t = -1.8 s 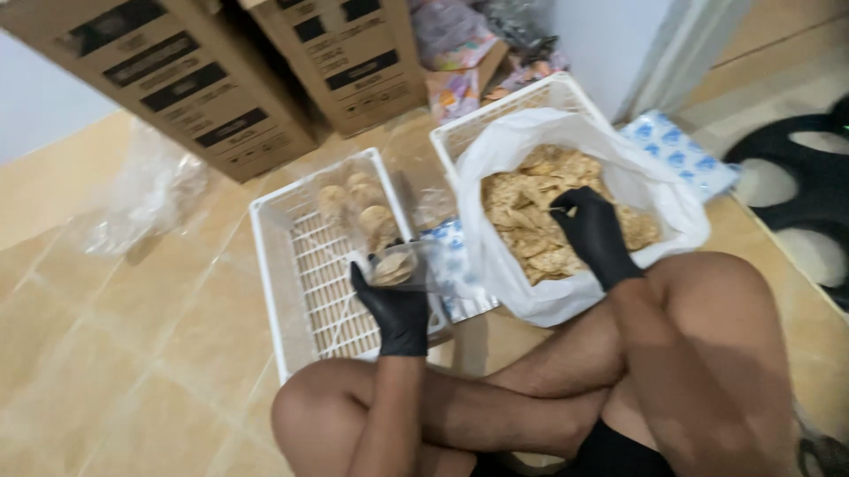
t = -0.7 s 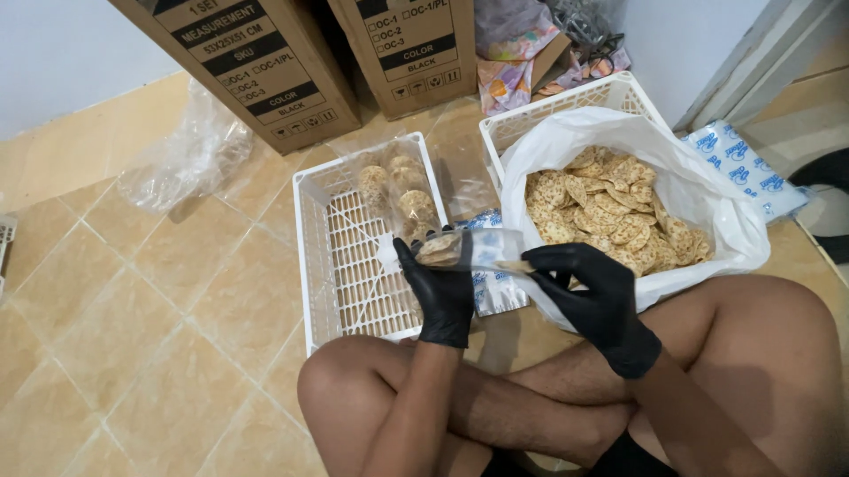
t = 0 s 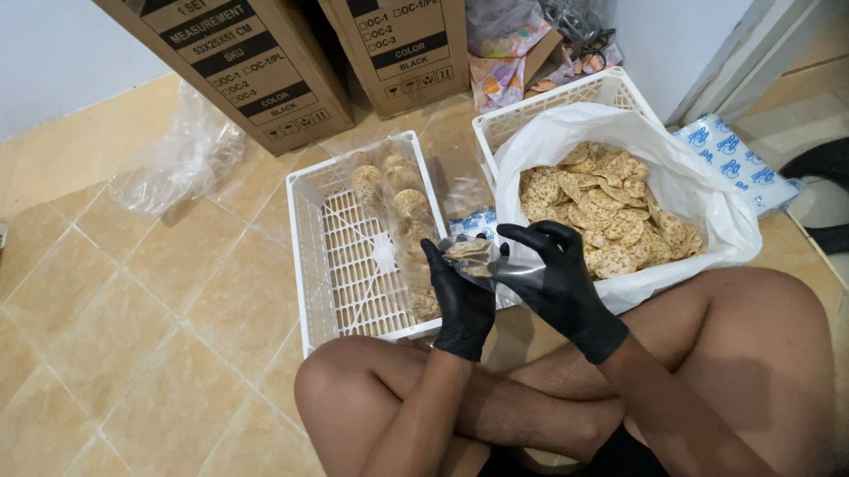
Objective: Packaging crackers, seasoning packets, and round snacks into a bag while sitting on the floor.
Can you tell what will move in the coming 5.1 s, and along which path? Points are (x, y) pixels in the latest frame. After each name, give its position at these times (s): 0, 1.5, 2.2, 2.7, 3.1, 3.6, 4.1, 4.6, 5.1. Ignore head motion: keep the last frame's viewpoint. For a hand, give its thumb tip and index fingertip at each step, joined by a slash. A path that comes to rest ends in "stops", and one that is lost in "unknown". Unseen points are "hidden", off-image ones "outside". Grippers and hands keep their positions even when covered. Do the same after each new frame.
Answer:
small clear plastic bag of crackers: (480, 258) (536, 238) (486, 262) (475, 259) (464, 251) (457, 251) (456, 246) (455, 249) (489, 251)
round speckled cracker: hidden hidden hidden hidden hidden (547, 230) (565, 217) (534, 257) (517, 254)
left hand: (419, 238)/(458, 234) (466, 238)/(487, 227) (428, 218)/(472, 199) (440, 217)/(465, 214) (421, 235)/(419, 214) (409, 233)/(421, 211) (404, 234)/(415, 218) (402, 236)/(412, 220) (433, 233)/(451, 215)
right hand: (503, 264)/(504, 248) (583, 223)/(579, 210) (561, 271)/(548, 273) (550, 273)/(543, 273) (592, 219)/(589, 204) (552, 230)/(543, 211) (570, 215)/(577, 201) (546, 263)/(554, 254) (541, 265)/(543, 265)

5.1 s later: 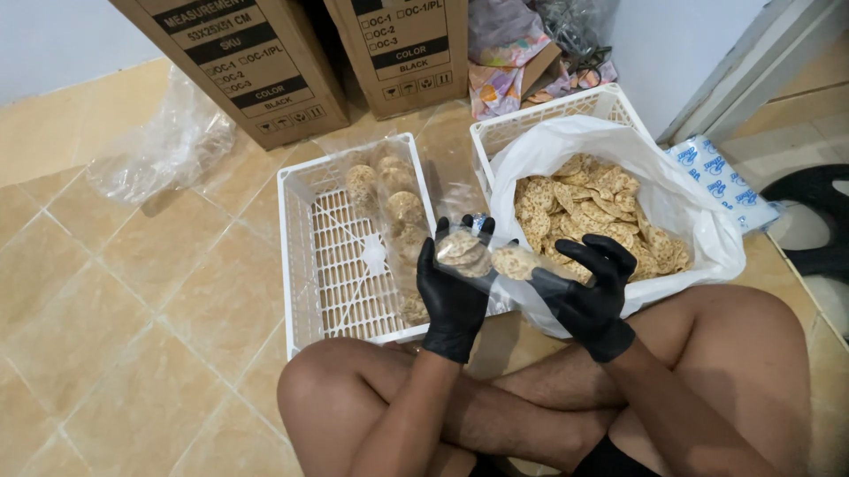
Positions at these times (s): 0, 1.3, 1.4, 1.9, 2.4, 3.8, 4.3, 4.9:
small clear plastic bag of crackers: (486, 258) (472, 242) (477, 247) (491, 258) (495, 259) (494, 259) (481, 249) (473, 245)
round speckled cracker: (515, 262) (480, 240) (484, 246) (496, 262) (502, 263) (500, 261) (481, 249) (469, 246)
round speckled cracker: hidden hidden hidden hidden hidden hidden (594, 226) (566, 259)
left hand: (429, 237)/(448, 220) (472, 257)/(467, 235) (465, 235)/(466, 218) (476, 222)/(482, 213) (490, 235)/(488, 223) (457, 229)/(476, 220) (435, 230)/(459, 216) (434, 238)/(455, 223)
right hand: (537, 274)/(540, 274) (600, 229)/(591, 218) (608, 242)/(608, 223) (598, 240)/(595, 223) (604, 236)/(596, 224) (581, 245)/(583, 229) (599, 228)/(614, 212) (573, 260)/(580, 253)

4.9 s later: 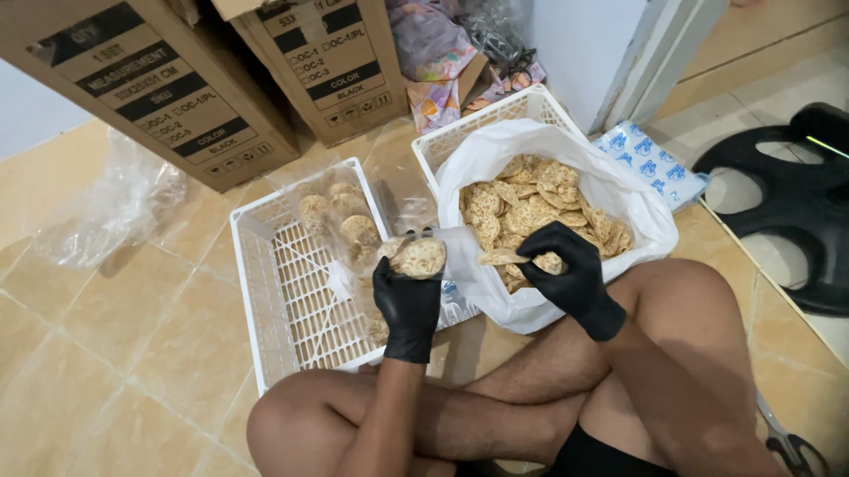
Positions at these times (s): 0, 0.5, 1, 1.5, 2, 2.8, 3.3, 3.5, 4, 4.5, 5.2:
small clear plastic bag of crackers: (424, 256) (438, 259) (446, 262) (452, 272) (457, 259) (455, 249) (462, 249) (463, 250) (463, 250) (451, 259) (431, 275)
round speckled cracker: (421, 257) (435, 259) (438, 262) hidden hidden hidden hidden hidden hidden hidden hidden
round speckled cracker: (504, 258) (477, 258) (473, 262) (458, 277) (467, 263) (467, 248) (474, 244) (475, 244) (479, 247) (475, 254) (432, 276)
left hand: (385, 254)/(405, 236) (402, 253)/(426, 235) (411, 248)/(435, 240) (416, 251)/(454, 247) (396, 254)/(423, 236) (409, 259)/(420, 236) (408, 257)/(422, 234) (408, 256)/(422, 234) (405, 257)/(422, 235) (401, 243)/(426, 236) (407, 250)/(429, 242)
right hand: (512, 258)/(516, 251) (499, 266)/(499, 258) (498, 260)/(500, 258) (464, 297)/(449, 252) (476, 285)/(468, 251) (477, 255)/(478, 240) (491, 251)/(493, 239) (494, 250)/(496, 241) (499, 252)/(502, 244) (495, 258)/(499, 257) (479, 292)/(470, 278)

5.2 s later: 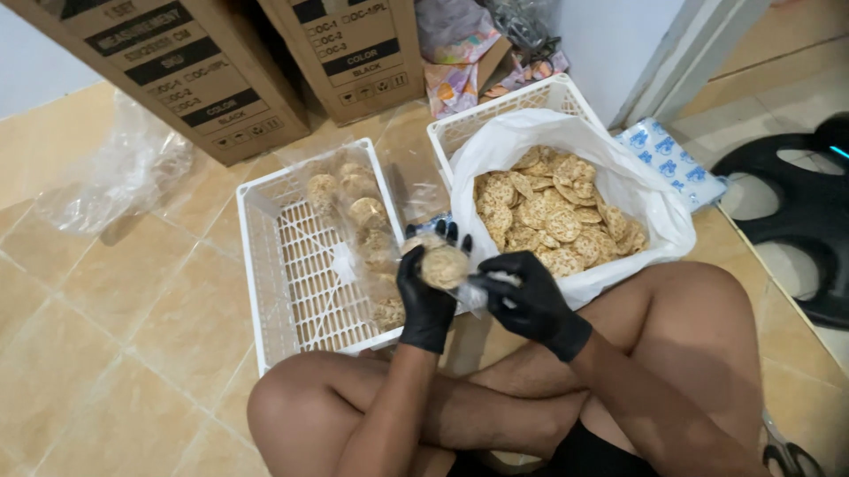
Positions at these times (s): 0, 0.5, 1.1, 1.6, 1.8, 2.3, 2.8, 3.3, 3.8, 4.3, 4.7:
small clear plastic bag of crackers: (443, 265) (431, 272) (427, 280) (439, 280) (429, 280) (408, 265) (402, 264) (405, 260) stops
round speckled cracker: (444, 266) (432, 274) (427, 282) (439, 282) (429, 280) (410, 267) (405, 263) (405, 259) stops
round speckled cracker: hidden hidden hidden hidden hidden (514, 222) (473, 292) (495, 285) (500, 268) (499, 266) (488, 296)
left hand: (420, 238)/(443, 231) (403, 239)/(422, 220) (393, 258)/(406, 225) (406, 258)/(419, 227) (395, 258)/(410, 234) (360, 244)/(380, 231) (349, 243)/(373, 232) (350, 247)/(371, 234) (354, 248)/(365, 235) (346, 247)/(362, 236) (353, 247)/(369, 232)
right hand: (491, 286)/(483, 271) (574, 180)/(561, 167) (541, 166)/(529, 150) (524, 184)/(515, 164) (520, 170)/(515, 156) (514, 243)/(520, 220) (478, 300)/(473, 277) (498, 291)/(491, 271) (512, 252)/(506, 244) (511, 261)/(501, 244) (496, 285)/(493, 270)

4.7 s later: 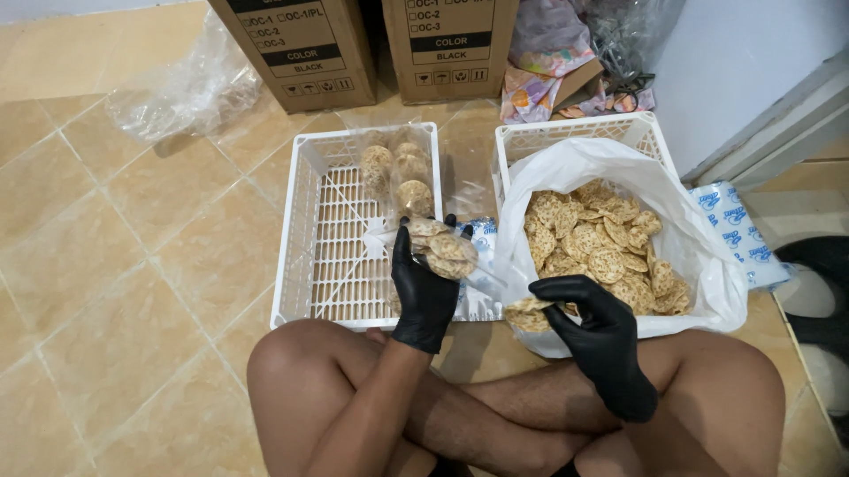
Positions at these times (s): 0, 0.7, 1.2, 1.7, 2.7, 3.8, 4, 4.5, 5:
small clear plastic bag of crackers: (451, 254) (451, 257) (456, 259) (463, 262) (478, 270) (463, 262) (460, 259) (426, 234) (444, 242)
round speckled cracker: (452, 252) (453, 254) (459, 256) (463, 262) (481, 271) (462, 261) (459, 259) (428, 237) (446, 242)
round speckled cracker: (528, 314) (547, 292) (549, 318) (539, 307) (556, 287) (521, 317) (529, 320) (506, 315) (504, 311)
left hand: (401, 225)/(420, 215) (404, 226)/(421, 216) (411, 228)/(426, 217) (416, 233)/(433, 220) (471, 256)/(476, 248) (439, 235)/(459, 228) (429, 237)/(443, 230) (407, 216)/(406, 197) (431, 219)/(430, 208)
right hand: (538, 305)/(541, 289) (554, 290)/(557, 282) (545, 307)/(543, 288) (546, 302)/(556, 279) (560, 285)/(578, 274) (555, 323)/(533, 316) (553, 318)/(536, 313) (512, 307)/(501, 263) (512, 306)/(493, 270)

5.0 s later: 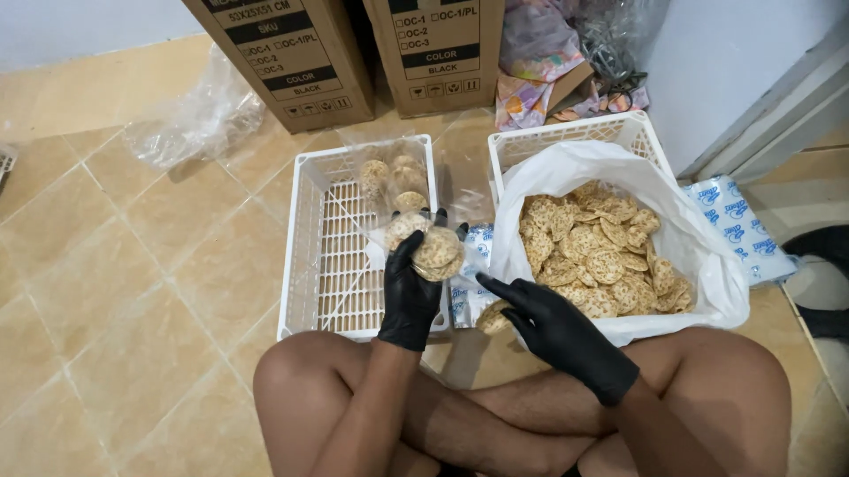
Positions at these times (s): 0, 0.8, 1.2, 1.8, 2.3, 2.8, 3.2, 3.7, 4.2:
small clear plastic bag of crackers: (435, 252) (437, 254) (446, 256) (473, 268) (466, 265) (442, 253) (446, 255) (444, 253) (440, 250)
round speckled cracker: (494, 317) (512, 300) (500, 287) (480, 269) (470, 267) hidden hidden hidden hidden
small speckled cracker: hidden hidden hidden hidden hidden hidden hidden (560, 212) (506, 272)
left hand: (421, 230)/(421, 220) (425, 243)/(423, 235) (434, 238)/(435, 231) (454, 236)/(469, 236) (458, 237)/(473, 228) (443, 229)/(451, 217) (437, 229)/(453, 222) (410, 232)/(438, 222) (406, 234)/(436, 222)
right hand: (502, 312)/(481, 278) (519, 301)/(518, 280) (516, 303)/(514, 296) (511, 276)/(514, 253) (502, 277)/(500, 257) (617, 239)/(615, 228) (539, 217)/(538, 192) (568, 221)/(573, 210) (523, 285)/(524, 274)

